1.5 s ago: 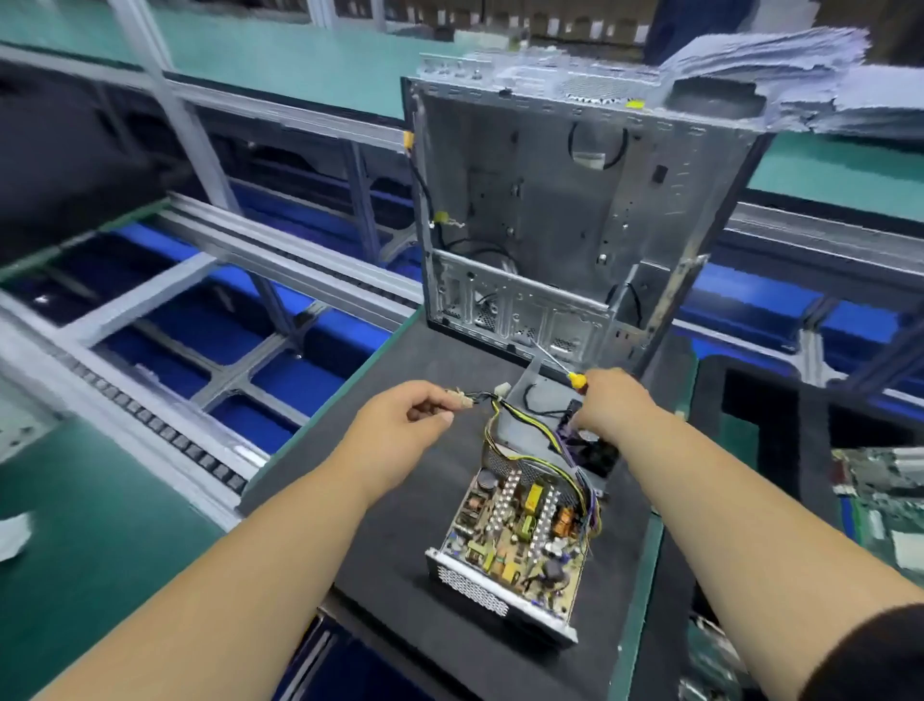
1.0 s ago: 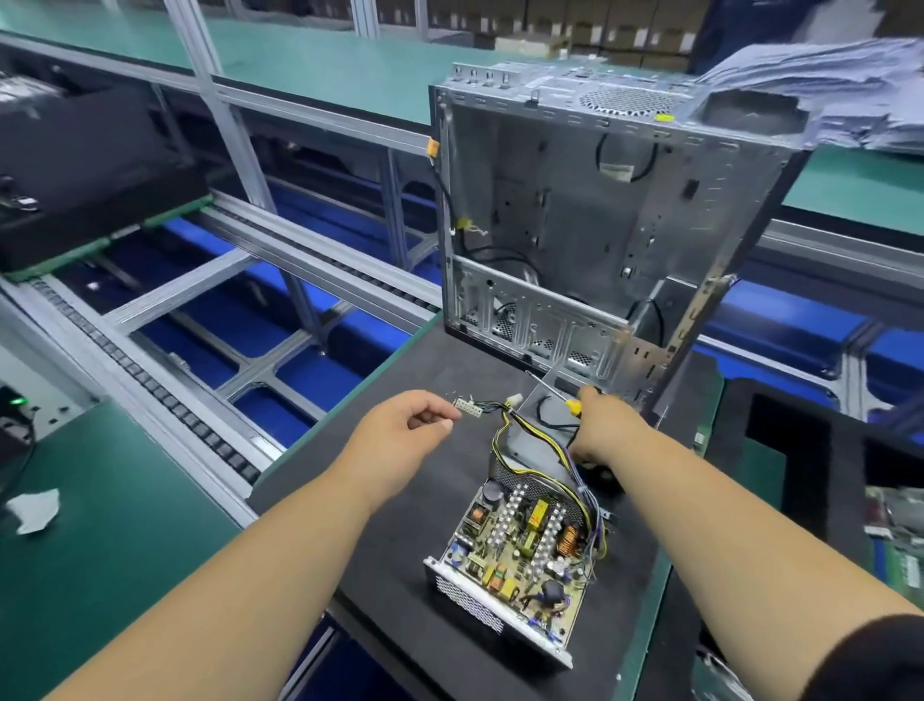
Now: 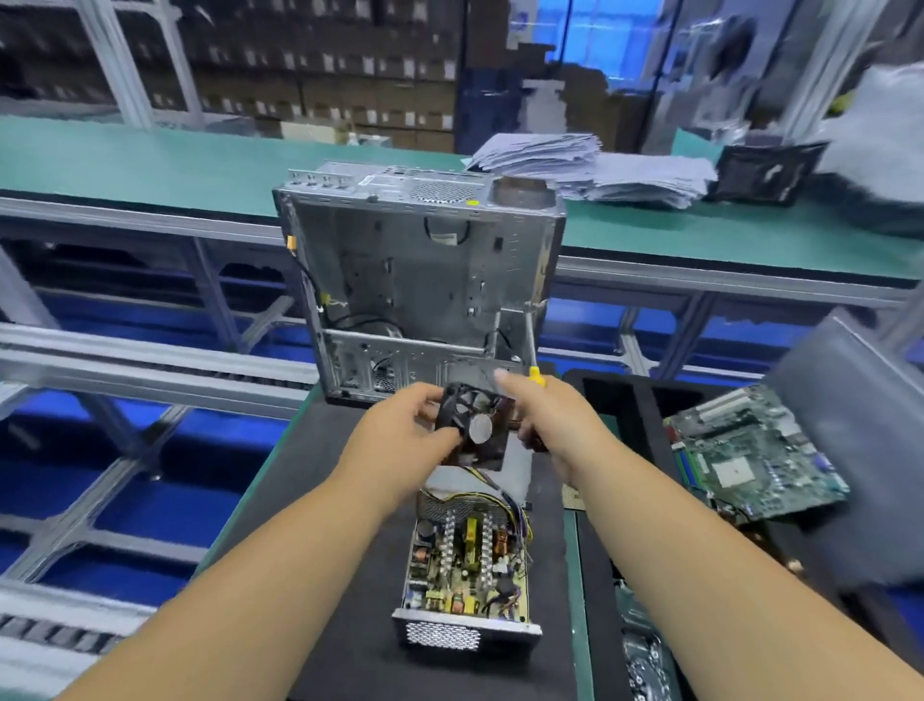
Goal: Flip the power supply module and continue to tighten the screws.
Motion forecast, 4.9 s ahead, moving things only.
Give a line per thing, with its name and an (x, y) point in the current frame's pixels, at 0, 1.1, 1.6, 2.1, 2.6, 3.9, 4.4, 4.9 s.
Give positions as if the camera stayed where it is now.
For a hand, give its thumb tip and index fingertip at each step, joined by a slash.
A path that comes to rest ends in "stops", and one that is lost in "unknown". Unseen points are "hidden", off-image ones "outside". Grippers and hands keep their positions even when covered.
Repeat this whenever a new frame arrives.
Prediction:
grey metal power supply module: (468, 571) (468, 571) (468, 571) (468, 571) (459, 583) (470, 550) (481, 523) (483, 521)
yellow and black screwdriver: (536, 376) (486, 549) (488, 571) (481, 576) (487, 587) (501, 490) (505, 450) (487, 440)
small black cooling fan: (478, 425) (442, 591) (452, 601) hidden hidden hidden hidden hidden
left hand: (460, 429)/(455, 402) (427, 585)/(460, 566) (440, 590)/(447, 574) (420, 583)/(428, 587) (423, 617)/(432, 595) (423, 502)/(415, 527) (438, 457)/(423, 475) (438, 461)/(427, 474)
right hand: (494, 370)/(499, 394) (454, 574)/(464, 567) (472, 583)/(486, 595) (471, 586)/(484, 599) (459, 607)/(481, 610) (472, 521)/(492, 517) (477, 469)/(492, 471) (476, 433)/(497, 460)

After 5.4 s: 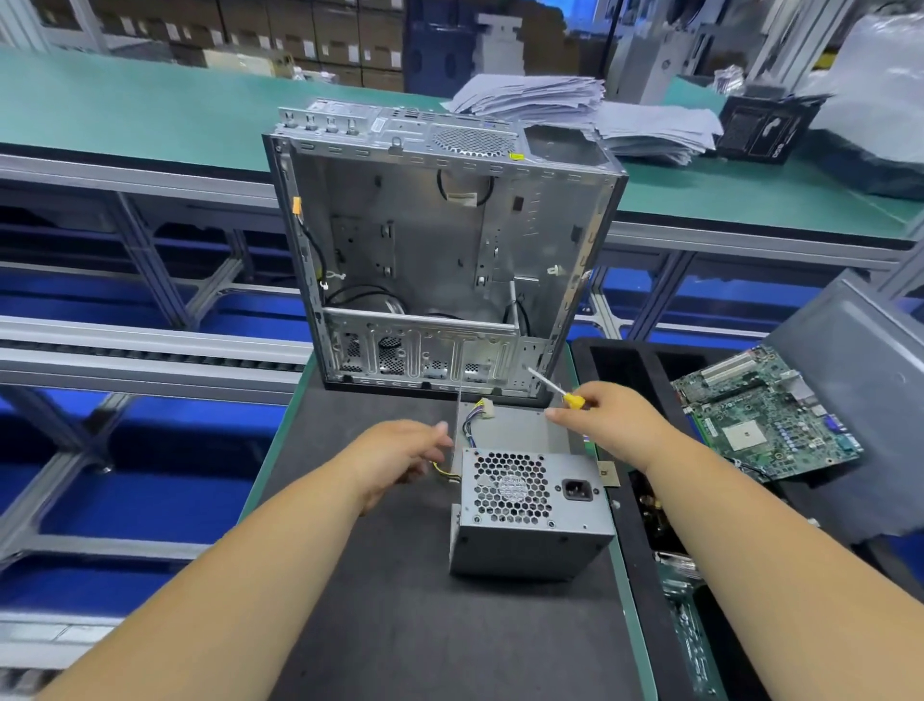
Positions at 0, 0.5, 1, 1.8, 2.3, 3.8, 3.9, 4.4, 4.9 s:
yellow and black screwdriver: (573, 400) (478, 369) (466, 370) (524, 392) (575, 394) (693, 433) (679, 423) (628, 400) (607, 393)
small metal screw: hidden hidden hidden hidden (478, 398) (599, 454) (583, 444) (560, 431) (549, 429)
left hand: (442, 426)/(449, 448) (364, 469)/(366, 463) (380, 463)/(380, 461) (387, 442)/(391, 446) (462, 408)/(475, 400) (572, 458)/(590, 449) (574, 452)/(584, 432) (530, 442)/(533, 447) (538, 478)/(547, 469)
right hand: (545, 408)/(576, 423) (480, 393)/(478, 368) (469, 380)/(480, 371) (548, 383)/(552, 393) (609, 380)/(608, 397) (725, 408)/(734, 430) (709, 397)/(720, 419) (652, 370)/(661, 392) (624, 364)/(639, 381)

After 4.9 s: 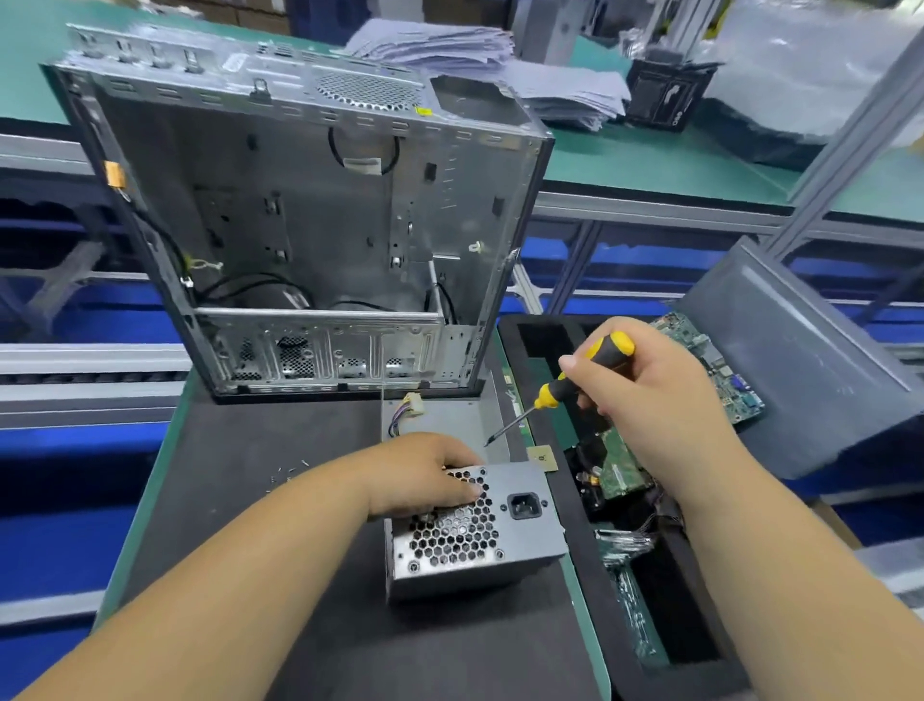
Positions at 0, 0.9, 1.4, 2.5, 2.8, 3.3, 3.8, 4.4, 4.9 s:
yellow and black screwdriver: (550, 395) (533, 416) (516, 418) (517, 443) (545, 419) (560, 415) (576, 406) (560, 360) (545, 364)
small metal screw: (488, 442) (490, 473) (487, 471) hidden hidden hidden (487, 475) (465, 385) (456, 387)
left hand: (478, 488)/(487, 473) (479, 489)/(484, 468) (475, 485)/(482, 479) (475, 484)/(488, 488) (476, 477)/(488, 472) (478, 477)/(492, 451) (486, 472)/(489, 471) (454, 395)/(464, 382) (446, 393)/(455, 383)
right hand: (566, 360)/(584, 378) (531, 380)/(558, 395) (528, 403)/(512, 397) (517, 409)/(529, 413) (551, 384)/(561, 391) (576, 379)/(586, 394) (600, 369)/(606, 386) (600, 329)/(599, 343) (578, 341)/(579, 351)

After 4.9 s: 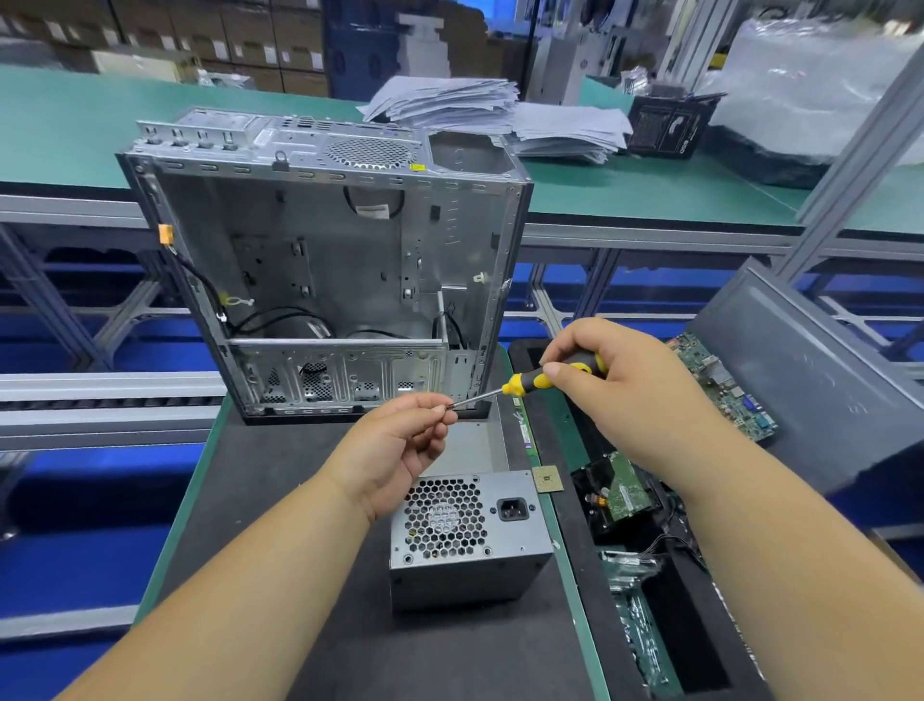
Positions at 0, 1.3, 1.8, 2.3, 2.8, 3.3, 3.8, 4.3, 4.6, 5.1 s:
yellow and black screwdriver: (520, 384) (550, 378) (540, 412) (521, 422) (511, 428) (498, 429) stops
small metal screw: (450, 408) (478, 415) (495, 461) (481, 473) (480, 477) stops
left hand: (442, 413)/(449, 403) (444, 433)/(458, 434) (467, 472)/(467, 495) (469, 472)/(470, 492) (468, 472)/(464, 495) (469, 473)/(470, 492) (467, 472)/(470, 481) stops
right hand: (550, 363)/(549, 373) (579, 335)/(588, 359) (543, 374)/(568, 389) (516, 385)/(543, 396) (502, 397)/(527, 401) (514, 402)/(492, 406) (452, 378)/(509, 377) (485, 369)/(532, 381) (491, 400)/(497, 390) (477, 370)/(520, 376)

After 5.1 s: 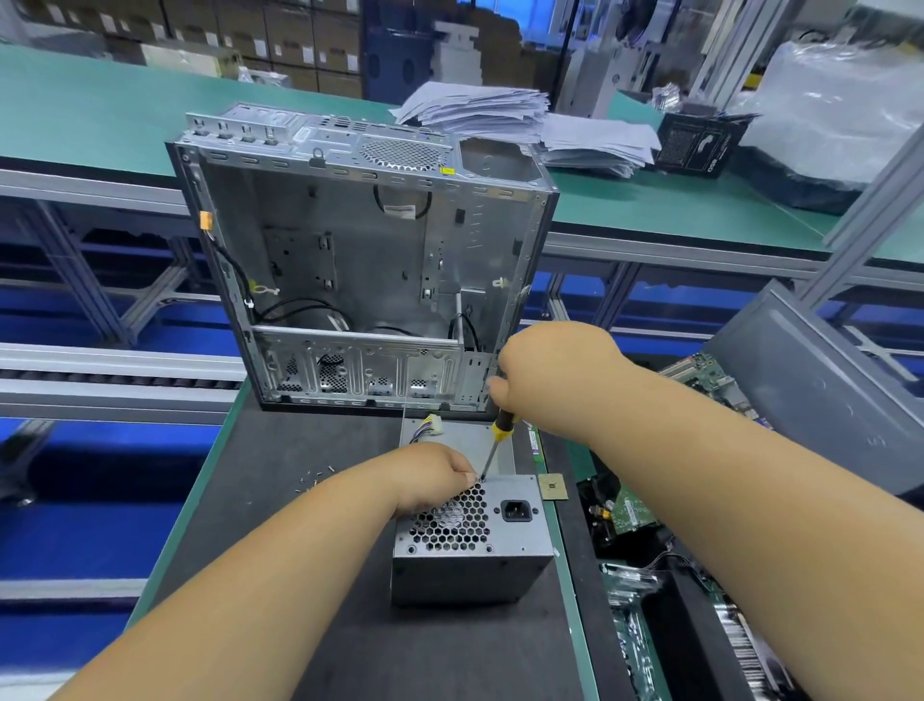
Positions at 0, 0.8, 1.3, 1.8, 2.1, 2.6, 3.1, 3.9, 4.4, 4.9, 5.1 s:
yellow and black screwdriver: (501, 429) (511, 440) (505, 442) (497, 439) (504, 434) (506, 441) (492, 437) (502, 442) (525, 420) (521, 393) (472, 385)
left hand: (472, 472)/(475, 480) (472, 471)/(474, 478) (466, 471)/(452, 494) (470, 473)/(465, 499) (469, 474)/(461, 492) (470, 473)/(461, 491) (466, 474)/(456, 500) (467, 473)/(459, 497) (468, 476)/(453, 503) (476, 474)/(456, 500) (447, 456)/(461, 459)
right hand: (492, 371)/(534, 380) (500, 421)/(548, 418) (495, 428)/(539, 418) (484, 432)/(501, 406) (484, 418)/(523, 412) (505, 431)/(539, 423) (487, 428)/(495, 410) (496, 434)/(517, 416) (521, 401)/(549, 403) (528, 385)/(563, 395) (484, 385)/(496, 407)

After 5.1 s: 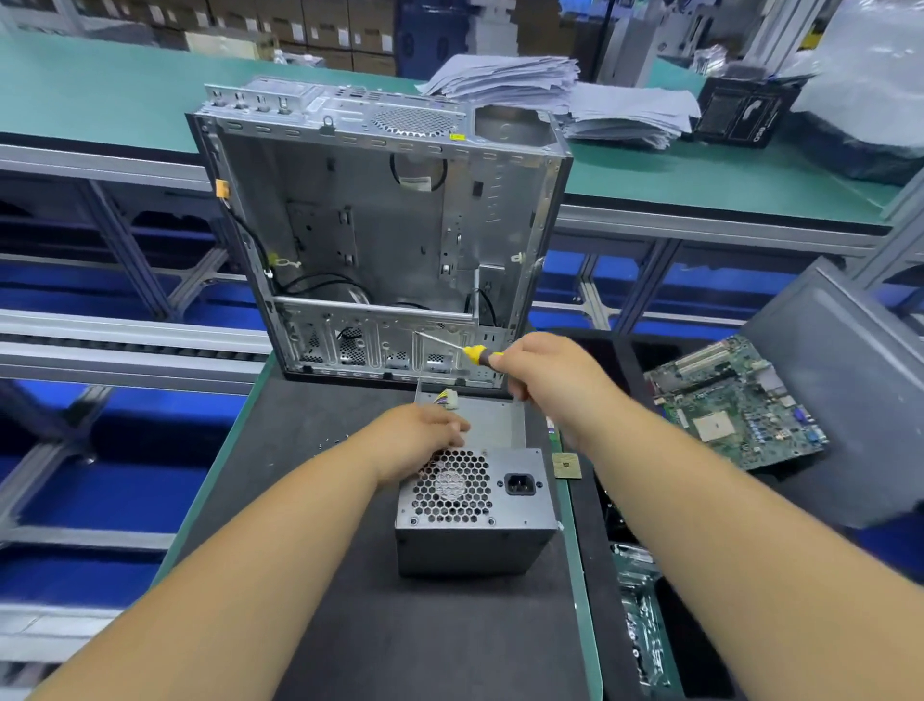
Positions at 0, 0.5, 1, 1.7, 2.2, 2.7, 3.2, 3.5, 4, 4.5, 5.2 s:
yellow and black screwdriver: (478, 354) (456, 354) (458, 360) (470, 342) (433, 353) (418, 377) (498, 395) (565, 427) (590, 468) (572, 487) (513, 485)
small metal screw: hidden hidden hidden (365, 394) (364, 374) (363, 396) (418, 416) (485, 459) (525, 512) (520, 551) (498, 537)
left hand: (455, 427)/(470, 430) (346, 424)/(341, 429) (355, 429)/(343, 429) (355, 390)/(362, 389) (354, 382)/(362, 371) (358, 398)/(363, 393) (407, 416)/(423, 406) (418, 483)/(412, 470) (410, 493)/(421, 510) (423, 491)/(417, 457) (485, 534)/(492, 524)
right hand: (489, 355)/(502, 378) (470, 361)/(471, 378) (471, 366)/(474, 381) (494, 361)/(490, 355) (472, 328)/(466, 342) (454, 365)/(446, 364) (541, 365)/(539, 388) (602, 399)/(606, 418) (621, 436)/(623, 451) (589, 458)/(596, 467) (510, 455)/(506, 438)

